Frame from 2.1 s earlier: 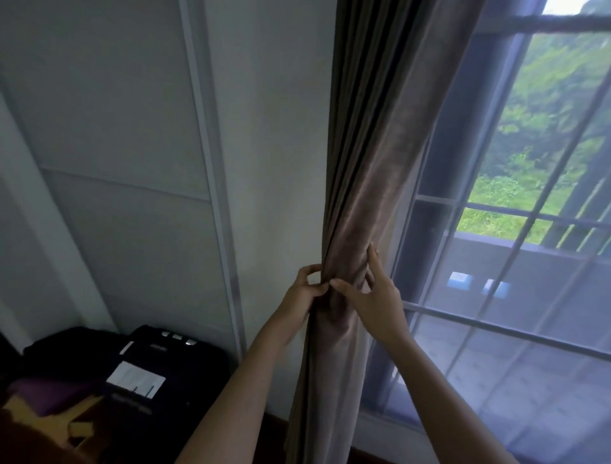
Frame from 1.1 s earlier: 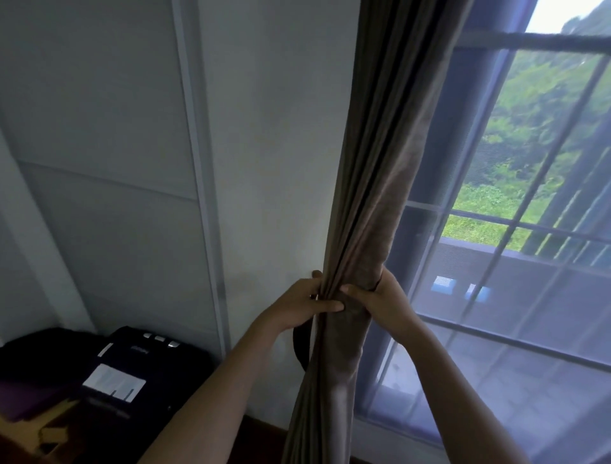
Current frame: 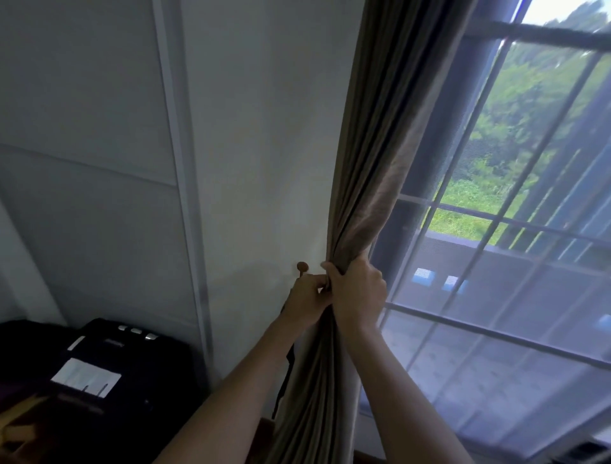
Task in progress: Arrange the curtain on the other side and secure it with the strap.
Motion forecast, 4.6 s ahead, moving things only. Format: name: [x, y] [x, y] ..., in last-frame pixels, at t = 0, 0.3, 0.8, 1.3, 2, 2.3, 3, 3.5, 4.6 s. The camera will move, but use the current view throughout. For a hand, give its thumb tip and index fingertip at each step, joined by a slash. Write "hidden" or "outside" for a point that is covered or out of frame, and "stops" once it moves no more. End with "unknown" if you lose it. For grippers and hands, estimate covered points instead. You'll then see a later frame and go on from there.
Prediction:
brown pleated curtain: [365, 196] [370, 196] [385, 207] [380, 209] [377, 198] [377, 197] [386, 195] [391, 192] [346, 230]
brown fabric curtain strap: [290, 356] [290, 356] [290, 356] [268, 278] [239, 329] [290, 342] [294, 374] [326, 351] [405, 397]
left hand: [334, 288]/[333, 299] [343, 287]/[343, 297] [283, 300]/[283, 293] [289, 314]/[283, 326] [306, 320]/[310, 318] [338, 323]/[332, 320] [363, 321]/[324, 299] [367, 314]/[349, 309] [334, 312]/[319, 311]
right hand: [327, 260]/[351, 262] [347, 262]/[357, 256] [350, 259]/[361, 261] [344, 258]/[352, 259] [344, 265]/[353, 260] [342, 267]/[351, 268] [343, 270]/[355, 276] [337, 271]/[351, 273] [329, 336]/[326, 343]

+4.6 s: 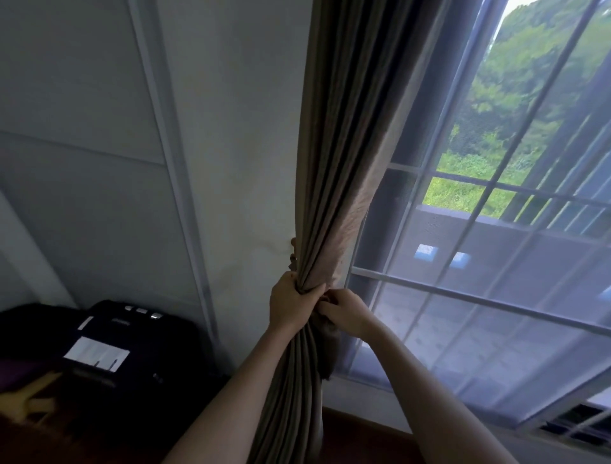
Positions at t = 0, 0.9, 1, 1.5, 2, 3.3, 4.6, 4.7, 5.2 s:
brown pleated curtain: [334, 201] [330, 201] [331, 203] [324, 205] [326, 203] [348, 207] [369, 195] [370, 191] [358, 202]
brown fabric curtain strap: [326, 330] [328, 306] [329, 302] [314, 297] [310, 294] [327, 296] [316, 293] [307, 285] [301, 310]
left hand: [323, 283]/[309, 283] [324, 281]/[311, 271] [326, 283]/[313, 271] [321, 282]/[303, 275] [308, 281]/[309, 275] [324, 285]/[324, 281] [317, 269]/[315, 258] [303, 243]/[305, 266] [305, 278]/[314, 295]
right hand: [320, 307]/[317, 313] [346, 295]/[353, 297] [358, 292]/[361, 296] [336, 288]/[334, 290] [294, 306]/[314, 280] [333, 304]/[333, 288] [329, 301]/[330, 289] [330, 302]/[331, 289] [322, 306]/[326, 288]

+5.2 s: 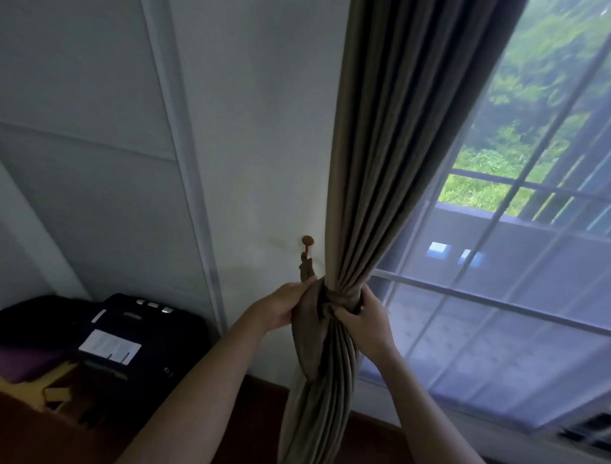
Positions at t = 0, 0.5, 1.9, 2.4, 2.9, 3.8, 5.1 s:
brown pleated curtain: [374, 201] [348, 209] [364, 204] [367, 204] [380, 200] [260, 147] [253, 143]
brown fabric curtain strap: [313, 311] [308, 311] [329, 314] [349, 321] [393, 345] [302, 273] [275, 269]
left hand: [317, 279]/[325, 296] [306, 307]/[322, 316] [312, 312]/[320, 323] [315, 297]/[316, 311] [419, 302]/[430, 294] [298, 243]/[298, 214] [278, 236]/[283, 206]
right hand: [335, 309]/[339, 290] [301, 331]/[312, 325] [336, 323]/[343, 331] [362, 336]/[365, 347] [419, 366]/[419, 370] [343, 265]/[338, 264] [303, 257]/[299, 254]

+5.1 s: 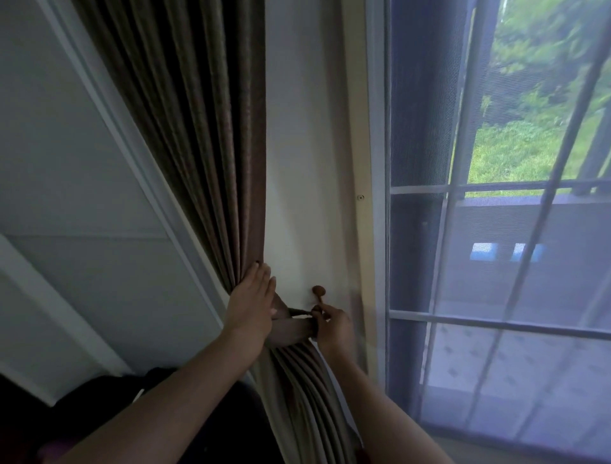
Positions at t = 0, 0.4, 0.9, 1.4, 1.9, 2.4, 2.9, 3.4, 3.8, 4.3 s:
brown pleated curtain: [229, 210] [242, 211] [246, 206] [308, 227] [333, 212] [335, 226] [331, 229] [325, 227] [333, 232] [333, 232]
brown fabric curtain strap: [289, 330] [297, 334] [294, 334] [312, 332] [325, 335] stops
left hand: [277, 301]/[277, 266] [290, 307]/[291, 271] [296, 312]/[297, 281] [268, 336]/[277, 332] [293, 316]/[291, 306] [292, 349]/[292, 334] [316, 356]/[310, 353] [310, 302]/[303, 272] [291, 340]/[286, 303] [224, 353]/[209, 297]
right hand: [316, 311]/[312, 308] [320, 319]/[315, 310] [301, 338]/[297, 334] [332, 329]/[329, 320] [361, 335]/[362, 337] [360, 356]/[356, 362] [355, 361]/[356, 370] [322, 296]/[332, 298] [334, 316]/[356, 305] [307, 405]/[349, 347]

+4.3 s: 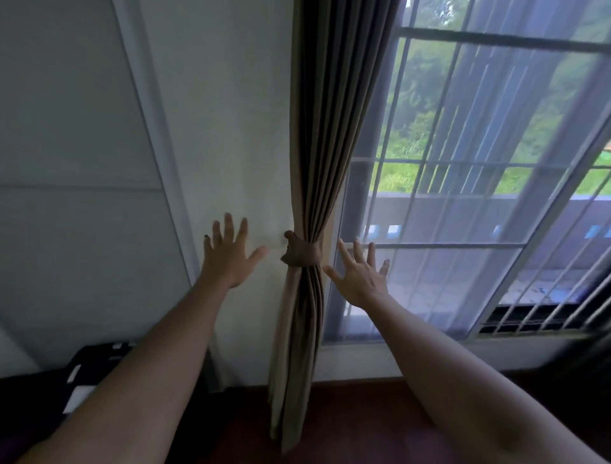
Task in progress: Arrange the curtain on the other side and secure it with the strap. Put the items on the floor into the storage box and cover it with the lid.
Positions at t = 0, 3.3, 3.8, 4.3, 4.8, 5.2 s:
left hand: [265, 246]/[243, 216] outside/[336, 459] outside/[342, 463] outside outside outside
right hand: [325, 264]/[341, 237] outside outside outside outside outside

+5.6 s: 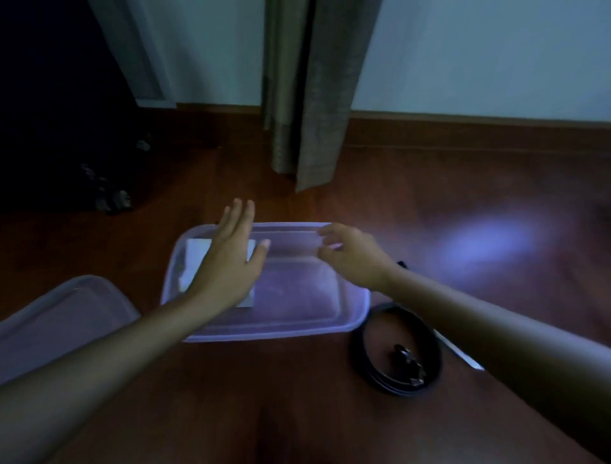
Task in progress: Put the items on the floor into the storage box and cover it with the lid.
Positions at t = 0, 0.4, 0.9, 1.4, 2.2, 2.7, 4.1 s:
coiled black belt: [397, 350] [392, 350] [403, 352] [422, 307] [295, 281] [292, 283] [289, 281]
left hand: [265, 238]/[249, 198] [405, 308]/[408, 294] [406, 300]/[405, 300] [404, 259]/[393, 254] [265, 270]/[274, 241] [277, 320]/[277, 274] [261, 304]/[264, 249]
right hand: [315, 249]/[319, 236] [410, 357]/[444, 349] [425, 367]/[445, 333] [447, 310]/[452, 291] [322, 276]/[314, 279] [319, 279]/[312, 279] [311, 300]/[314, 276]

